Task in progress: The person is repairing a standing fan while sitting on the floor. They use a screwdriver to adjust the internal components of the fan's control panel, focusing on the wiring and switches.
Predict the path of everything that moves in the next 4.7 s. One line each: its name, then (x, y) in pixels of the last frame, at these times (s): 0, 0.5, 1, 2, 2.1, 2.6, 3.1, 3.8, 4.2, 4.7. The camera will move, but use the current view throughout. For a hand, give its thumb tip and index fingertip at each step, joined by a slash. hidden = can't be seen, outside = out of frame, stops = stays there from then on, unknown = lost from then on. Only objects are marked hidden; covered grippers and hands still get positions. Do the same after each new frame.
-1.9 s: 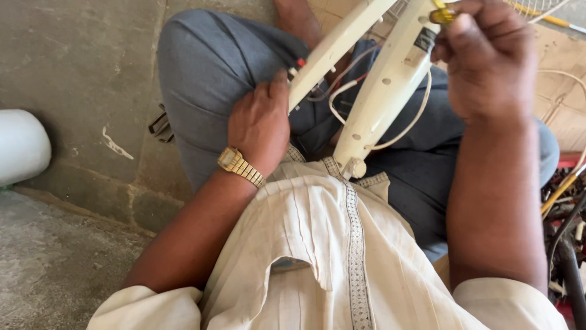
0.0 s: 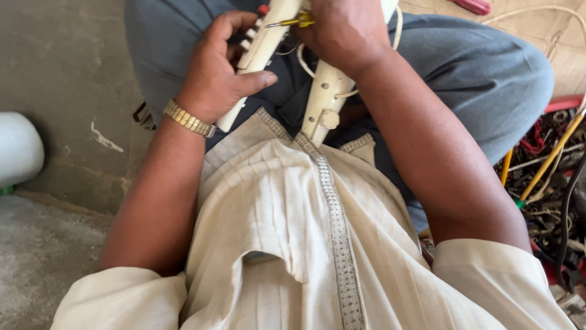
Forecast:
white fan control panel cover with switches: (267, 39) (253, 64) (234, 105) (237, 103) (237, 103) (232, 103) (236, 100) (249, 55) (262, 48) (292, 3)
small yellow-handled screwdriver: (300, 20) hidden hidden (350, 124) (350, 124) (351, 126) (351, 126) (351, 130) (357, 140) (515, 177)
left hand: (273, 78)/(255, 26) (272, 79)/(250, 59) (264, 67)/(263, 67) (269, 65)/(263, 56) (267, 65)/(262, 57) (263, 64)/(261, 54) (264, 67)/(259, 57) (265, 71)/(252, 54) (271, 74)/(229, 21) (269, 62)/(271, 36)

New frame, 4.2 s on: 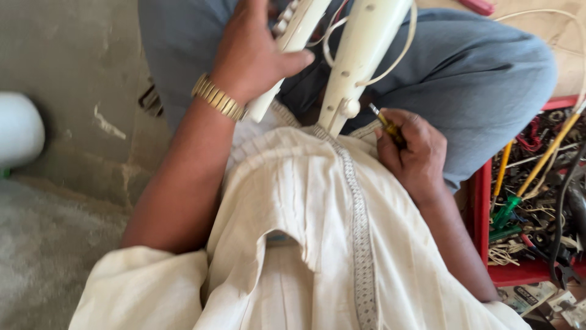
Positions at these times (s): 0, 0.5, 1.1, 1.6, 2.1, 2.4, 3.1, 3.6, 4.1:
white electric fan with wire grille: (375, 20) (375, 20) (375, 20) outside outside outside stops
white fan control panel cover with switches: (304, 23) outside outside outside outside outside outside outside outside
small yellow-handled screwdriver: (388, 126) (529, 177) hidden hidden hidden hidden hidden hidden hidden
white power cord with plug: (549, 12) (549, 12) (549, 12) (549, 12) (549, 12) (549, 12) (549, 12) (549, 12) outside
left hand: (307, 53)/outside (308, 39)/(307, 17) (303, 30)/(308, 22) (317, 35)/(309, 17) (323, 27)/outside (333, 4)/outside outside outside outside
right hand: (379, 128)/(390, 116) (519, 179)/(526, 175) (505, 175)/(514, 176) (339, 94)/(381, 60) (366, 90)/(410, 59) (559, 174)/(581, 163) (541, 222)/(537, 222) (555, 167)/(557, 169) (516, 133)/(519, 144)

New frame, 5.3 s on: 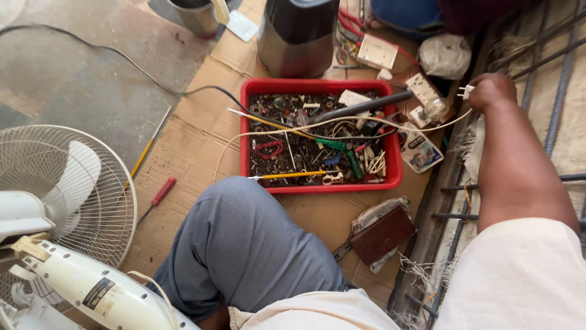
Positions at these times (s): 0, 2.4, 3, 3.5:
white fan control panel cover with switches: (32, 313) outside outside outside
white power cord with plug: (353, 118) (173, 267) stops
left hand: (171, 327)/(169, 313) outside outside outside
right hand: (475, 94)/(471, 81) (293, 190)/(286, 185) (243, 259)/(241, 249) (240, 252)/(235, 244)

